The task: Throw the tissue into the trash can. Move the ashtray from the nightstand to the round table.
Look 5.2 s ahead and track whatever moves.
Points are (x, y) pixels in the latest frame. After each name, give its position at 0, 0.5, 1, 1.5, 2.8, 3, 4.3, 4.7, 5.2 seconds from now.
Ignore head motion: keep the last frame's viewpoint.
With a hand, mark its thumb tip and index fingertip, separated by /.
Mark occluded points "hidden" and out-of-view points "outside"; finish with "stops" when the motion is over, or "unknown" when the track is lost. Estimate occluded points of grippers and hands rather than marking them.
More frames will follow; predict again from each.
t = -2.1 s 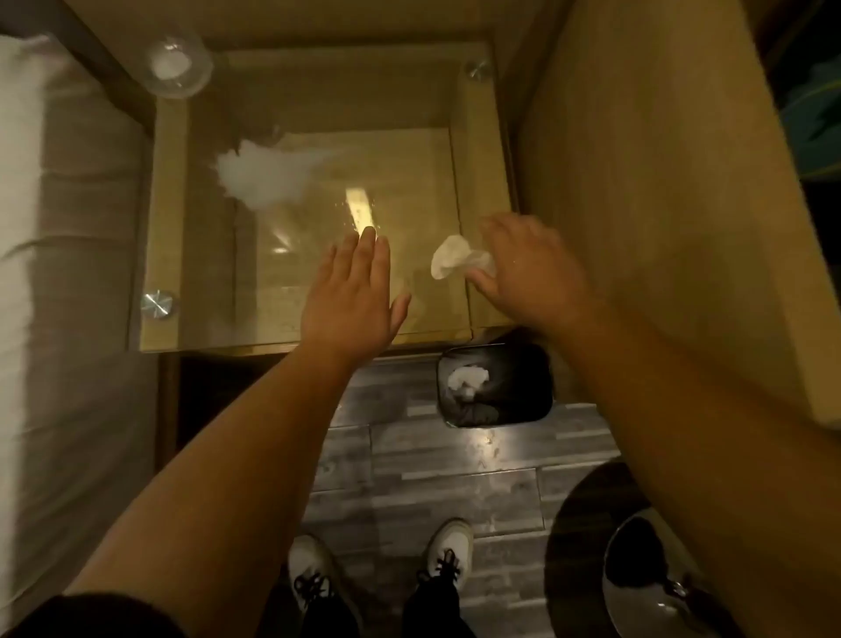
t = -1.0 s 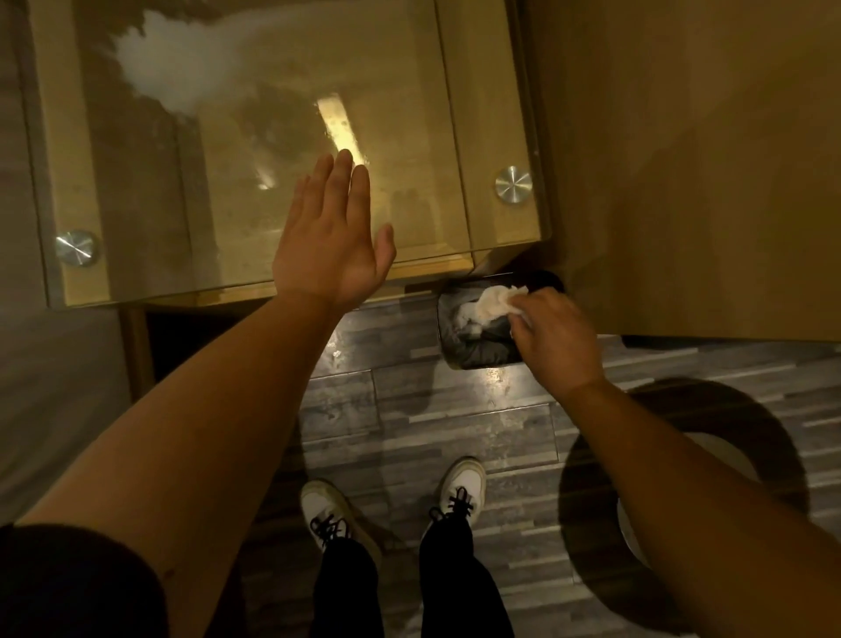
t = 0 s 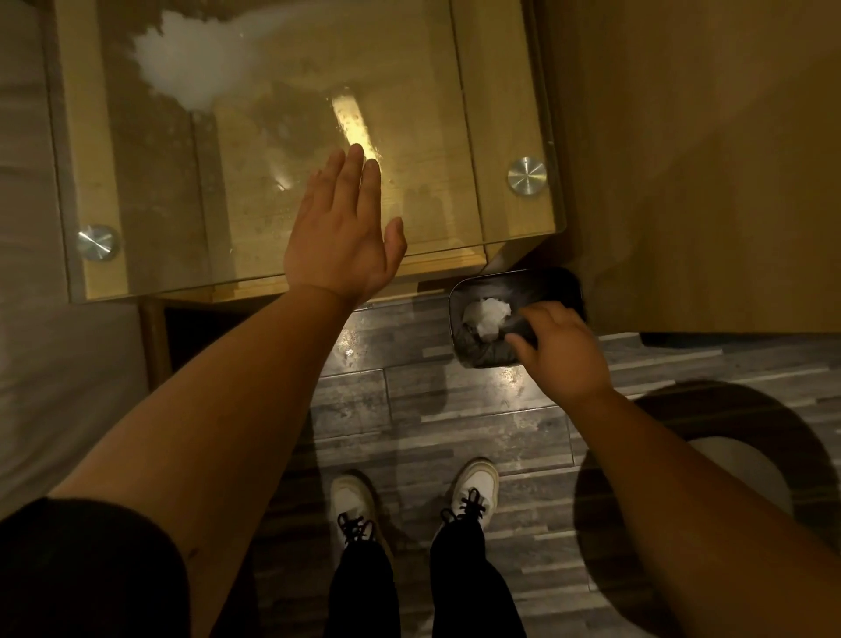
left hand: (396, 212)/(365, 161) (414, 193)/(378, 113) outside outside outside outside unknown
right hand: (512, 337)/(522, 314) (514, 241)/(549, 161) outside outside outside outside unknown

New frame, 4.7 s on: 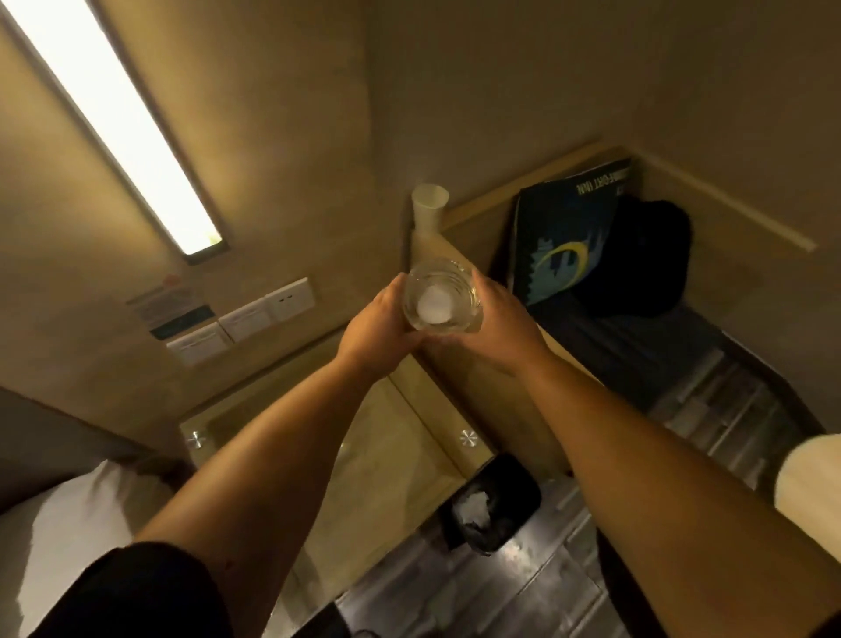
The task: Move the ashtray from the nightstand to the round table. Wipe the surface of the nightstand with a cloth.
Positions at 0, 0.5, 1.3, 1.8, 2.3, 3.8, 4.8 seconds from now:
round glass ashtray: (440, 297) (694, 321) outside outside outside outside outside
left hand: (455, 335)/(415, 273) (692, 358)/(670, 297) outside outside outside outside outside
right hand: (436, 333)/(473, 263) (685, 358)/(730, 296) outside outside outside outside outside

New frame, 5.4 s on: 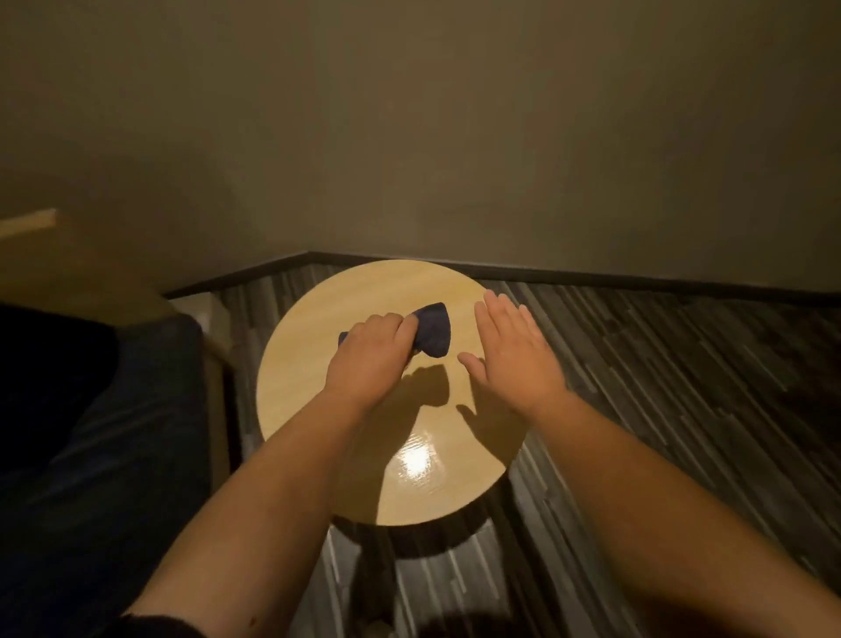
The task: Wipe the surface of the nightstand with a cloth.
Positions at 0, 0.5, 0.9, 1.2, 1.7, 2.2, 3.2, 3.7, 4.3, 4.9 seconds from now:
dark blue cloth: (401, 333) outside outside hidden hidden hidden hidden hidden outside outside
left hand: (398, 350)/(403, 334) (24, 553)/outside outside unknown
right hand: (458, 350)/(479, 298) (121, 484)/(131, 405) outside outside unknown

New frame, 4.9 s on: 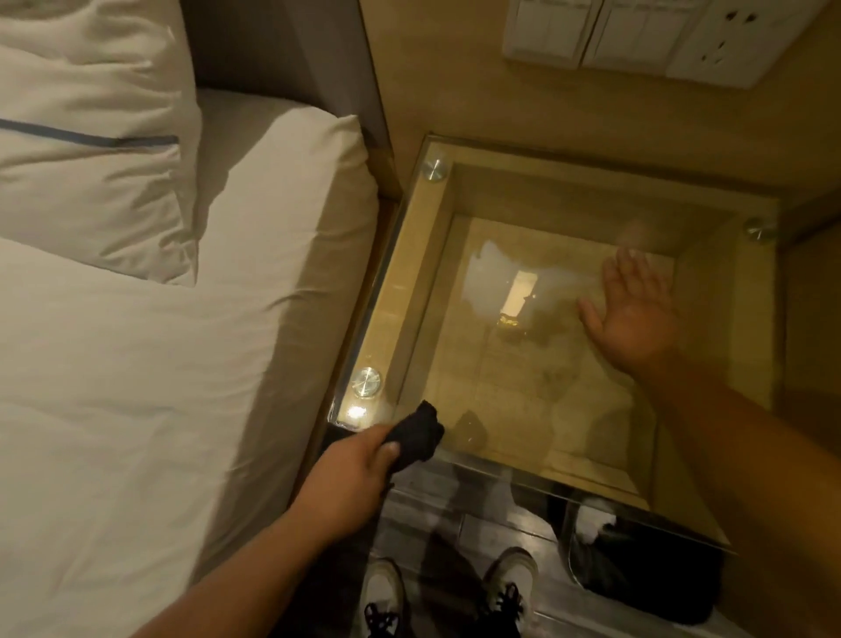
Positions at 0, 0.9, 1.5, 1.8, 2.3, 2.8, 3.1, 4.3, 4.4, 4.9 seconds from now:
dark blue cloth: (405, 439) (516, 159) (467, 304) (450, 392) (445, 431) (444, 445) (456, 471) (564, 212) (552, 249) (504, 436)
left hand: (396, 442)/(409, 448) (527, 170)/(539, 144) (477, 325)/(494, 295) (459, 416)/(474, 381) (453, 456)/(467, 419) (449, 473)/(465, 436) (459, 491)/(478, 460) (571, 228)/(588, 201) (559, 268)/(581, 240) (502, 474)/(531, 432)
right hand: (582, 295)/(610, 260) (587, 299)/(609, 265) (587, 297)/(609, 261) (585, 297)/(610, 261) (586, 299)/(611, 258) (586, 298)/(612, 258) (593, 303)/(614, 265) (609, 300)/(627, 264) (614, 301)/(627, 264) (620, 302)/(627, 267)

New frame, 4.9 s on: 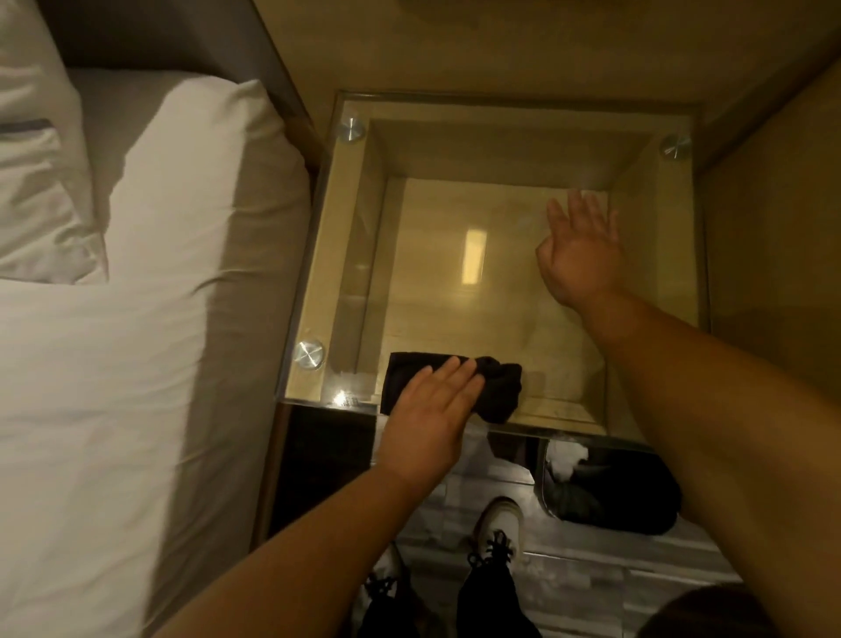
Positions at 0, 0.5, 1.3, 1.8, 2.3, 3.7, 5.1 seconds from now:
dark blue cloth: (452, 385) (455, 422) (563, 87) (556, 114) (536, 243) (556, 281) (561, 363)
left hand: (455, 422)/(477, 377) (463, 443)/(478, 412) (540, 105)/(555, 85) (568, 125)/(581, 98) (539, 268)/(569, 237) (544, 278)/(563, 269) (568, 396)/(602, 365)
right hand: (549, 237)/(554, 202) (552, 239)/(560, 206) (593, 264)/(618, 228) (594, 265)/(621, 228) (616, 256)/(619, 224) (625, 297)/(654, 261) (652, 345)/(673, 302)

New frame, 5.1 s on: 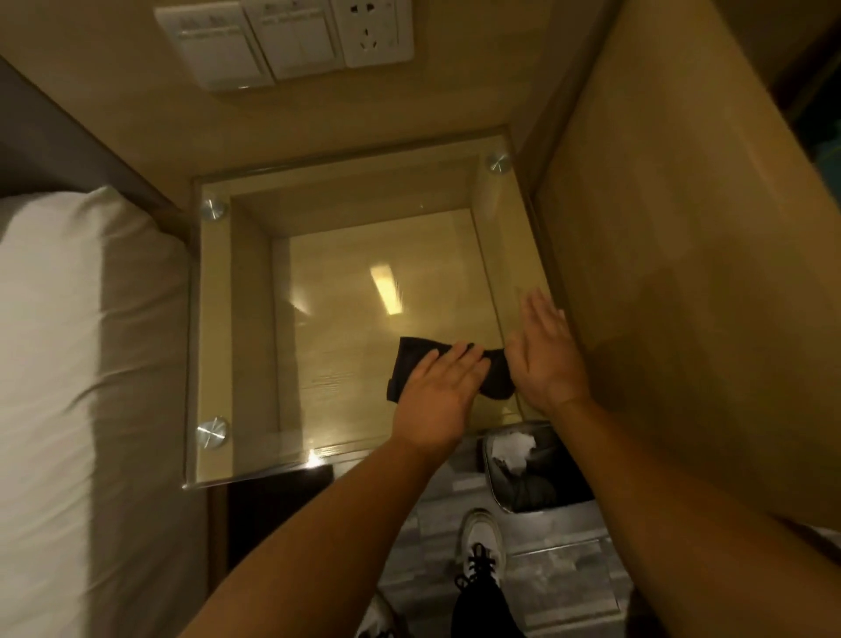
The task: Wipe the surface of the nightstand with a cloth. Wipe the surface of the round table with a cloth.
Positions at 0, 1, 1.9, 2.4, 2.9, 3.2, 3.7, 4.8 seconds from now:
dark blue cloth: (451, 370) (418, 445) outside outside outside outside outside outside
left hand: (464, 397)/(484, 361) (410, 458)/(450, 413) outside outside outside outside outside outside
right hand: (512, 333)/(523, 291) (539, 439)/(562, 371) outside unknown

